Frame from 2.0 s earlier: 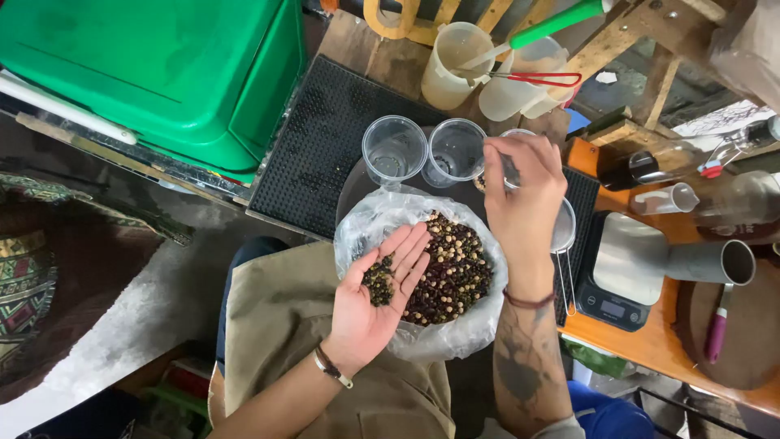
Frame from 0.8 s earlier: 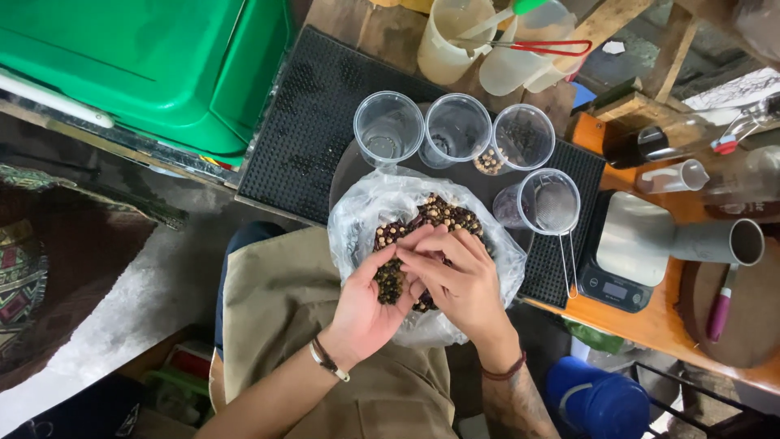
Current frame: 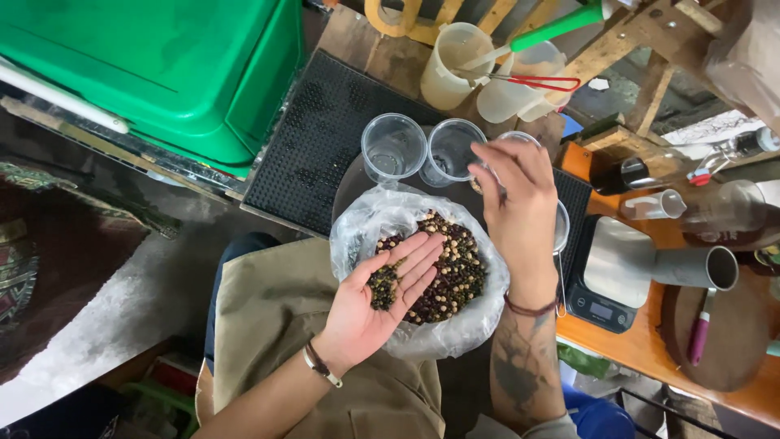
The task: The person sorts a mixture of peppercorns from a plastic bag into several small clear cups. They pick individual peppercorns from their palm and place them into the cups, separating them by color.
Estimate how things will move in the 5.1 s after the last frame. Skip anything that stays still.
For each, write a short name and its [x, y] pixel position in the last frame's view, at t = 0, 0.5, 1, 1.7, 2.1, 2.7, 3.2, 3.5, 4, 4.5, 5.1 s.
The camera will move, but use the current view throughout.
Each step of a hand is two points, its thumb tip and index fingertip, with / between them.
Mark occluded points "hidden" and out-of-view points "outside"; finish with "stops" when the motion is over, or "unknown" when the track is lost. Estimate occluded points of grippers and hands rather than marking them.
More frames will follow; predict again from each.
handful of dark green and black peppercorns: [383, 288] [395, 295] [396, 302] [338, 291] [342, 310] [341, 325] [344, 325] [345, 329] [337, 317] [378, 294] [399, 294]
left hand: [391, 254]/[428, 235] [407, 259]/[452, 249] [412, 266]/[451, 256] [347, 256]/[387, 241] [353, 275]/[395, 265] [353, 289]/[400, 278] [356, 287]/[404, 277] [358, 293]/[405, 281] [346, 280]/[392, 267] [389, 255]/[433, 239] [414, 257]/[451, 248]
right hand: [475, 162]/[474, 148] [473, 252]/[401, 251] [445, 262]/[392, 260] [445, 282]/[422, 254] [448, 261]/[425, 244] [478, 144]/[465, 140] [528, 110]/[473, 118] [463, 95]/[414, 102] [458, 113]/[406, 107] [462, 255]/[387, 246] [449, 264]/[401, 246]

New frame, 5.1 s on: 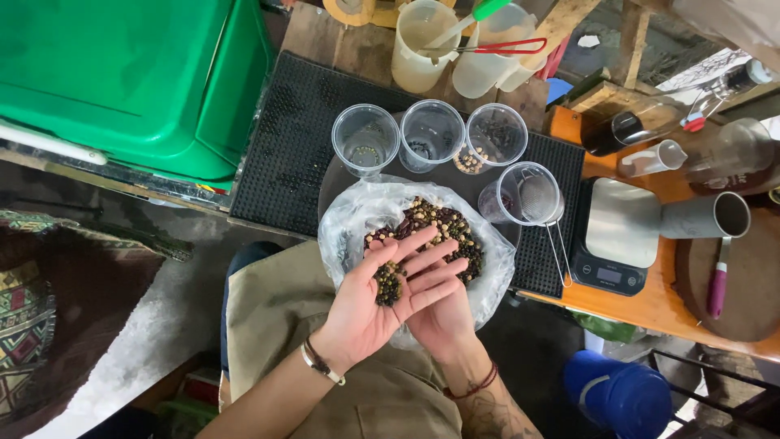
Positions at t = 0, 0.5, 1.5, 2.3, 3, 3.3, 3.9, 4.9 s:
handful of dark green and black peppercorns: [388, 283] [385, 287] [385, 293] [327, 288] [315, 311] [306, 312] [296, 314] [291, 311]
small pinch of green peppercorns: hidden hidden hidden [426, 260] [434, 244] [432, 218] [407, 151] [418, 147]
left hand: [397, 243]/[436, 229] [397, 246]/[441, 240] [391, 243]/[427, 225] [333, 247]/[369, 231] [317, 272]/[357, 259] [309, 274]/[351, 259] [293, 273]/[340, 257] [289, 270]/[332, 255]
right hand: [437, 246]/[386, 235] [422, 250]/[386, 237] [427, 255]/[386, 242] [440, 249]/[405, 231] [434, 246]/[416, 217] [431, 219]/[414, 195] [398, 145]/[382, 126] [398, 131]/[393, 115]

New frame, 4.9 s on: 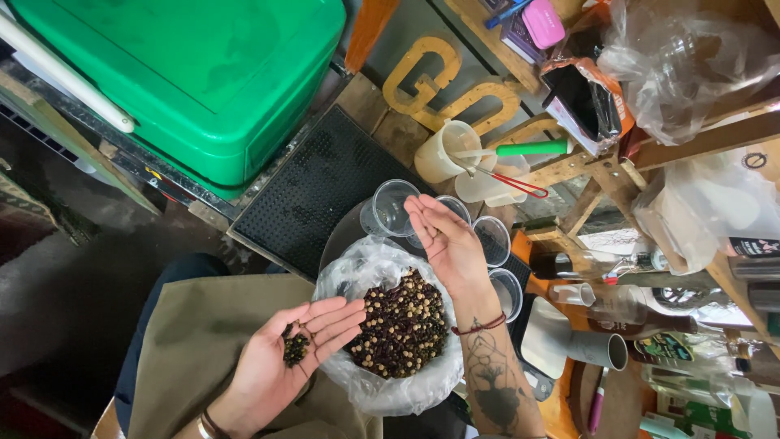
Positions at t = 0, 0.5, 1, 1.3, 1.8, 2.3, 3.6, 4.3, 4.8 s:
small pinch of green peppercorns: [436, 232] [449, 229] [456, 236] [469, 238] [471, 238] [471, 236] hidden hidden [480, 239]
right hand: [427, 214]/[422, 198] [451, 219]/[432, 200] [466, 238]/[442, 206] [471, 248]/[455, 211] [476, 240]/[463, 215] [471, 244]/[464, 214] [470, 235]/[463, 218] [474, 237]/[465, 220] [487, 238]/[471, 213]

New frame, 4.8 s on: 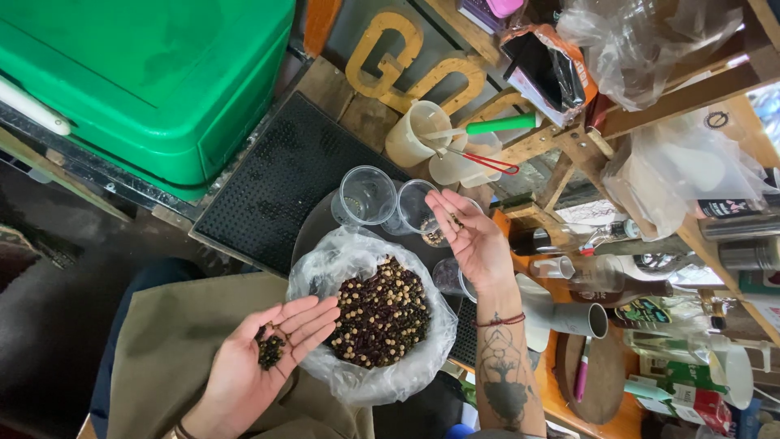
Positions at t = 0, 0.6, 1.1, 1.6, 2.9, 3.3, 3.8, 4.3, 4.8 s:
handful of dark green and black peppercorns: [268, 350] [267, 352] [268, 353] [263, 352] [257, 355] [253, 355] [255, 355] stops
small pinch of green peppercorns: [455, 221] [447, 222] [443, 222] [429, 213] [417, 211] [408, 210] [406, 204] [412, 211] [418, 210]
left hand: [278, 309]/[319, 301] [276, 308]/[316, 300] [276, 311]/[317, 301] [270, 307]/[313, 299] [266, 311]/[308, 301] [261, 313]/[305, 301] [264, 311]/[306, 301] stops
right hand: [461, 219]/[444, 195] [455, 231]/[435, 195] [447, 227]/[433, 194] [436, 209]/[414, 187] [412, 204]/[402, 185] [396, 198]/[388, 181] [401, 189]/[389, 182] [400, 199]/[394, 185] [413, 179]/[403, 183]

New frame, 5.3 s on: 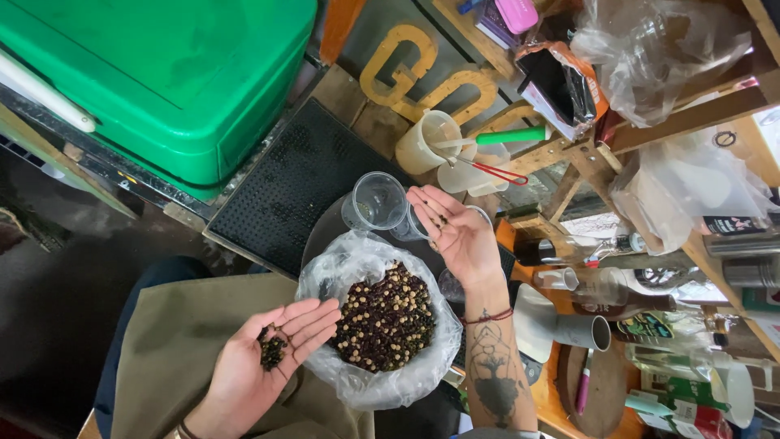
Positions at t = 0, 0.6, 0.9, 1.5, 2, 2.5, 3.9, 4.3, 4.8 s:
right hand: [450, 219]/[425, 191] [446, 236]/[435, 199] [439, 231]/[434, 198] [449, 237]/[439, 200] [451, 224]/[435, 202] [458, 232]/[436, 202] [472, 209]/[435, 189] [474, 206]/[435, 187] [473, 205]/[445, 184]

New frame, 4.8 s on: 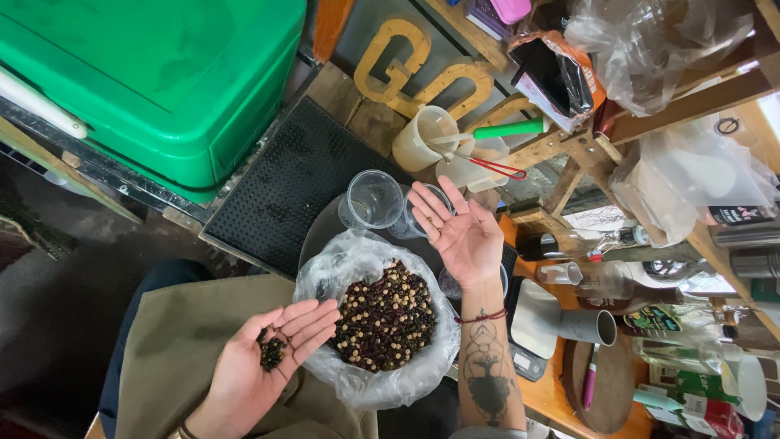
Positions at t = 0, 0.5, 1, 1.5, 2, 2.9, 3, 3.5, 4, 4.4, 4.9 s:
handful of dark green and black peppercorns: [271, 352] [267, 353] [256, 356] [233, 348] [209, 345] [196, 344] [194, 342] [189, 340] [187, 345] [193, 349] [198, 353]
small pinch of green peppercorns: [435, 222] [418, 205] hidden hidden hidden hidden hidden hidden hidden hidden hidden
left hand: [279, 310]/[319, 302] [275, 310]/[315, 303] [264, 314]/[306, 306] [239, 305]/[285, 299] [216, 300]/[261, 295] [201, 300]/[248, 291] [201, 299]/[246, 290] [194, 297]/[239, 288] [192, 299]/[238, 290] [196, 304]/[244, 295] [203, 309]/[251, 299]
right hand: [470, 201]/[441, 180] [446, 179]/[404, 161] [413, 178]/[378, 174] [342, 201]/[344, 210] [340, 206]/[342, 219] [340, 209]/[342, 208] [340, 209]/[341, 207] [326, 209]/[334, 217] [331, 216]/[339, 222] [324, 212]/[362, 225] [350, 192]/[383, 220]

